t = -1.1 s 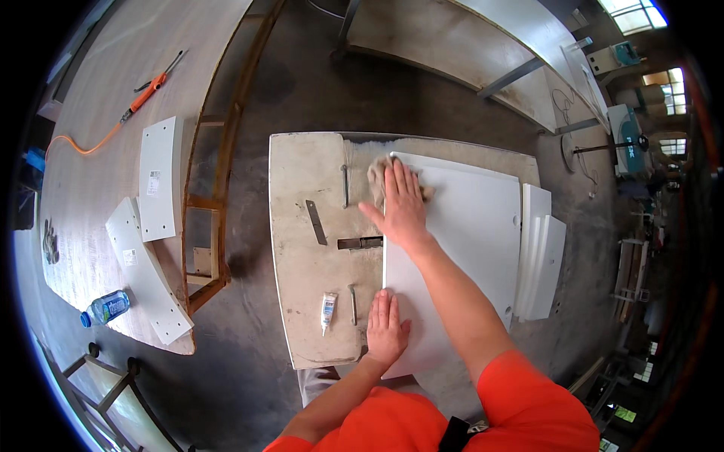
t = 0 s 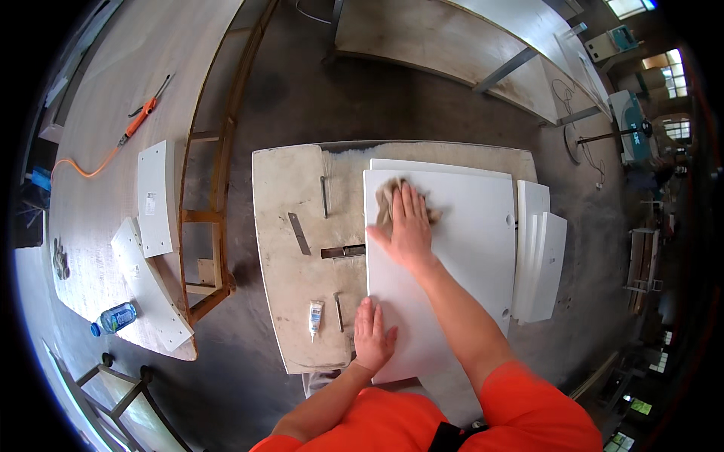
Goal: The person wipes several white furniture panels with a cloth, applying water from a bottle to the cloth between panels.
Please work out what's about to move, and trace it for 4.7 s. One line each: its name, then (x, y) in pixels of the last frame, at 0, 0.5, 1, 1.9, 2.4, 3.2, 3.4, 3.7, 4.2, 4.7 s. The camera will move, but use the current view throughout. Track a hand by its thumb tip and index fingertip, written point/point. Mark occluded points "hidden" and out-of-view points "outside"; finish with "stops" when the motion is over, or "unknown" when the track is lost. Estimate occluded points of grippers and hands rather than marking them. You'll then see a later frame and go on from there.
beige wiping cloth: (403, 205) (407, 233) (420, 278) (393, 318) (399, 295) (370, 290) (382, 350) (401, 338) (466, 311) (445, 312)
left hand: (394, 328)/(380, 304) (419, 256)/(416, 227) (427, 287)/(430, 259) (399, 333)/(401, 307) (405, 303)/(402, 279) (386, 305)/(374, 282) (390, 353)/(381, 333) (409, 346)/(394, 325) (474, 324)/(475, 301) (402, 283)/(390, 261)
right hand: (372, 227)/(401, 190) (406, 259)/(415, 233) (468, 284)/(489, 263) (471, 274)/(489, 255) (470, 274)/(488, 255) (469, 271)/(486, 251) (470, 272)/(488, 253) (471, 271)/(489, 251) (479, 273)/(489, 256) (427, 349)/(442, 316)

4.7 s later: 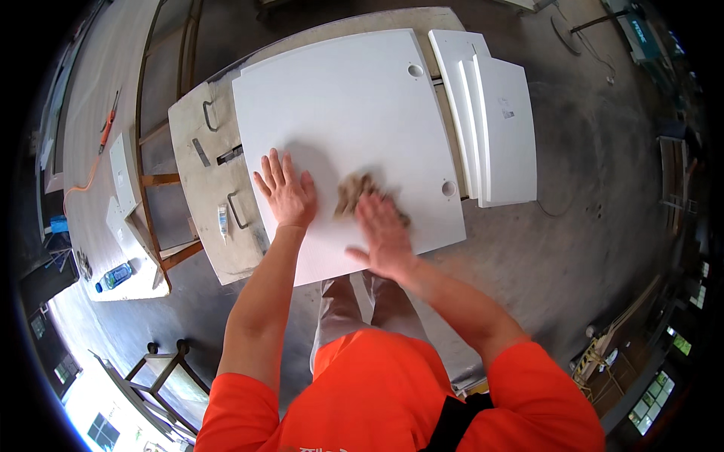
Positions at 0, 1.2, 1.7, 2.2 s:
beige wiping cloth: (366, 198) (430, 175) (372, 158) (345, 99)
left hand: (304, 173)/(284, 153) (305, 173)/(290, 155) (308, 179)/(295, 159) (308, 190)/(296, 169)
right hand: (353, 246)/(366, 204) (386, 209)/(418, 183) (352, 197)/(369, 165) (332, 136)/(346, 101)

